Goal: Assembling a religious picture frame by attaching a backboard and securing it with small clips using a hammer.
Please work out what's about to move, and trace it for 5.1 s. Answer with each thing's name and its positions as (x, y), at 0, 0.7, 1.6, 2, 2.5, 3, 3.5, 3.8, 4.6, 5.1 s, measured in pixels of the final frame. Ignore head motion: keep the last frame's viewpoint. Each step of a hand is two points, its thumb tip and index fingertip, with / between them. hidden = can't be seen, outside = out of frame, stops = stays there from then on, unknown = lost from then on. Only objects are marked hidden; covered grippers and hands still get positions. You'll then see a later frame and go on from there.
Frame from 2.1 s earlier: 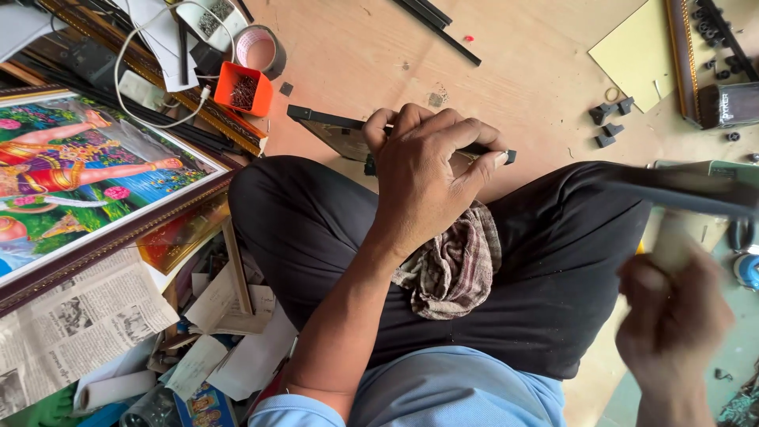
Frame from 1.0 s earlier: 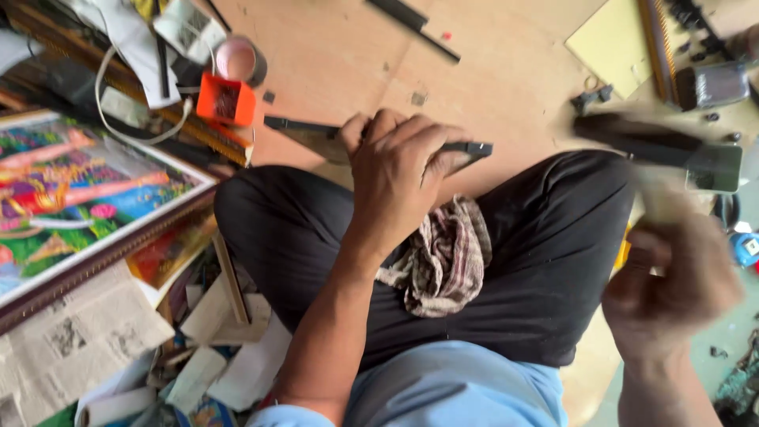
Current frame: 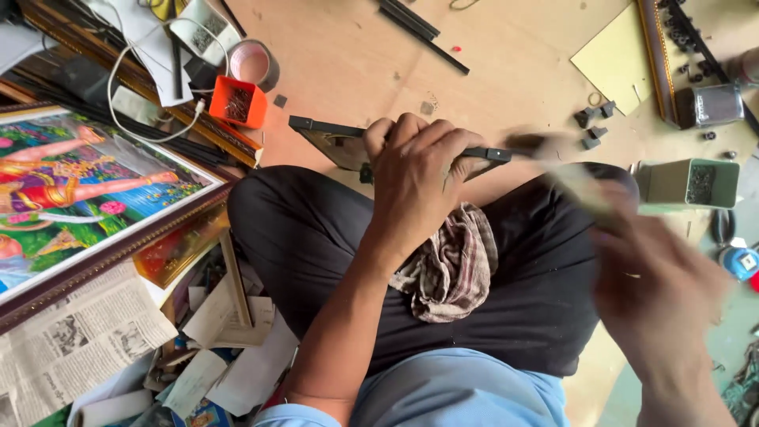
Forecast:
black-edged picture frame: (362, 145) (371, 148) (374, 149) (373, 150) (372, 151) (368, 151) (371, 151) (373, 157) (505, 145) (526, 141)
wooden-handled hammer: (587, 196) (487, 304) stops
left hand: (481, 163)/(478, 144) (491, 167)/(476, 140) (499, 166)/(478, 138) (497, 167)/(477, 141) (496, 171)/(476, 143) (497, 169)/(476, 140) (500, 169)/(479, 142) (485, 150)/(459, 138) (430, 151)/(426, 139) (426, 149)/(424, 134)
right hand: (584, 219)/(586, 180) (480, 308)/(489, 295) (699, 196)/(699, 189) (706, 204)/(704, 202) (702, 199)/(703, 202) (718, 196)/(714, 197) (585, 183)/(591, 188) (573, 187)/(581, 187) (516, 193)/(520, 189) (435, 140)/(437, 137)

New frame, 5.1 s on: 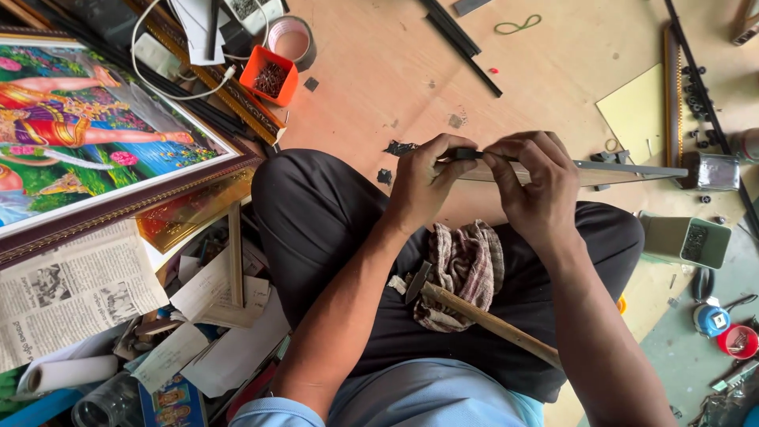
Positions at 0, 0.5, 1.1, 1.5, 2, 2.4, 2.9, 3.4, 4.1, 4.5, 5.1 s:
black-edged picture frame: (581, 173) (570, 169) (583, 172) (582, 174) (561, 175) (563, 175) (537, 176) (559, 174) (541, 170) (546, 169) (561, 170)
wooden-handled hammer: (484, 319) (484, 319) (484, 319) (484, 319) (479, 319) (513, 284) (580, 209) (558, 191) (583, 186) (571, 180) (553, 187)
right hand: (490, 154)/(493, 153) (472, 147)/(478, 143) (482, 171)/(474, 148) (479, 198)/(479, 160) (478, 332)/(476, 293) (525, 313)/(517, 278) (572, 234)/(580, 206) (570, 216)/(575, 182) (572, 217)/(580, 187) (588, 209)/(600, 175) (560, 212)/(556, 172)

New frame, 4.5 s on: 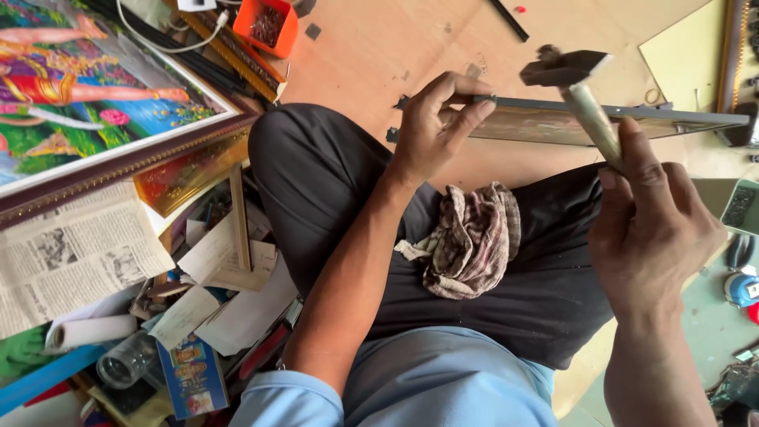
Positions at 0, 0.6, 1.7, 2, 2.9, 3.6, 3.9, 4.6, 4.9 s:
black-edged picture frame: (581, 122) (598, 124) (603, 142) (597, 143) (605, 141) (604, 141) (606, 140) (602, 141) (610, 138)
wooden-handled hammer: (605, 136) (585, 145) (483, 270) (484, 272) (488, 276) stops
left hand: (491, 104)/(490, 94) (488, 107)/(486, 93) (515, 125)/(506, 95) (508, 123)/(497, 95) (513, 123)/(498, 99) (512, 124)/(501, 102) (510, 125)/(499, 104) (508, 125)/(497, 111) (519, 128)/(511, 101)
right hand: (628, 167)/(648, 126) (596, 170)/(596, 123) (465, 275)/(478, 264) (462, 265)/(474, 262) (470, 255)/(473, 250) (471, 256)/(477, 256) stops

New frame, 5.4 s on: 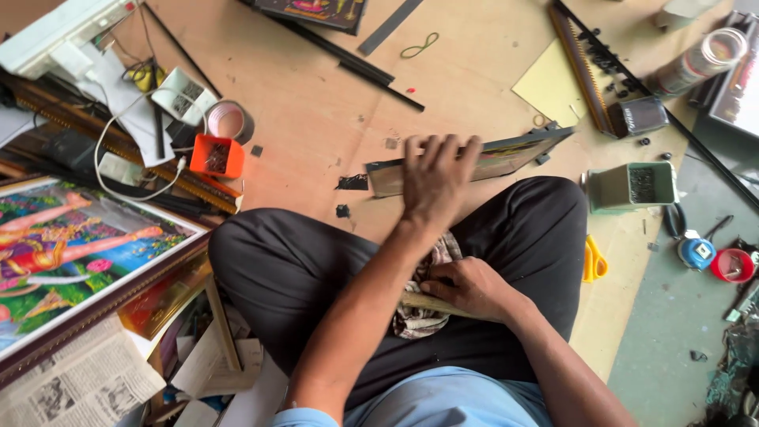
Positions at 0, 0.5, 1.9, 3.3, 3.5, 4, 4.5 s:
black-edged picture frame: (486, 159) (355, 161) (332, 152) (328, 159) stops
small black corner clip: hidden hidden (482, 151) (428, 169) (430, 171) (438, 168) (432, 167)
left hand: (463, 157)/(472, 138) (389, 165)/(388, 151) (443, 185)/(410, 161) (437, 179)/(410, 163) stops
right hand: (427, 290)/(428, 284) (548, 147)/(548, 148) (482, 141)/(478, 136) (427, 170)/(433, 161) (435, 172)/(437, 162) (443, 174)/(436, 162) (437, 174)/(430, 162)

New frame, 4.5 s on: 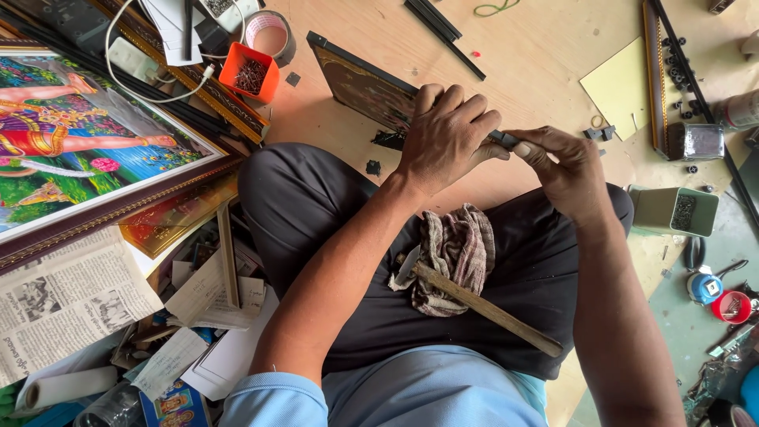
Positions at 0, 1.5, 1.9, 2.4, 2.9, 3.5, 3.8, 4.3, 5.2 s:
wooden-handled hammer: (484, 306) (484, 306) (484, 306) (484, 306) (484, 306) (484, 306) (484, 306) (484, 306) (541, 266)
left hand: (509, 158)/(488, 128) (511, 153)/(505, 133) (502, 149)/(507, 130) (502, 157)/(511, 126) (520, 157)/(489, 132) stops
right hand: (514, 150)/(508, 135) (678, 221)/(679, 216) (691, 222)/(692, 216) (689, 202)/(689, 198) (535, 136)/(538, 143) (510, 141)/(516, 137) (506, 142)/(512, 144) (510, 146)/(515, 134) (548, 293)/(543, 267)

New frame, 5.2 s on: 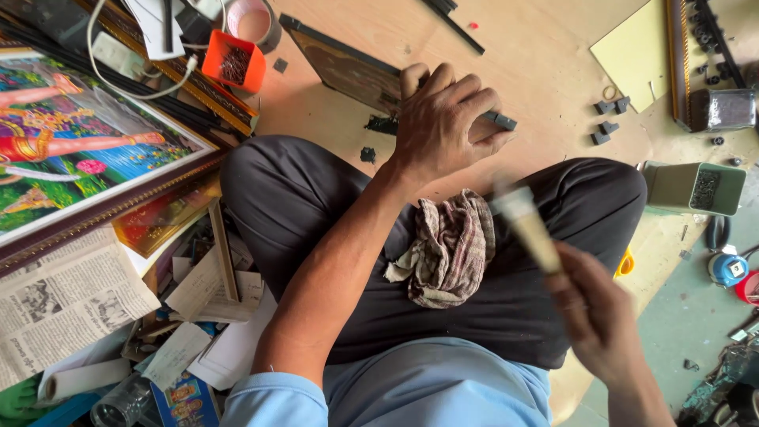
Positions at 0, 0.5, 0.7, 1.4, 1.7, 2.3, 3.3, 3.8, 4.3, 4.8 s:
wooden-handled hammer: (543, 251) (607, 211) (644, 225) (651, 189) (608, 174) (488, 274) stops
right hand: (548, 280)/(544, 254) (593, 215)/(610, 205) (593, 220)/(599, 221) (613, 209)/(611, 182) (601, 198)/(615, 181) (493, 279)/(495, 261) (702, 188)/(706, 182) (700, 203)/(698, 196) (712, 198)/(716, 191) (635, 158)/(634, 154)

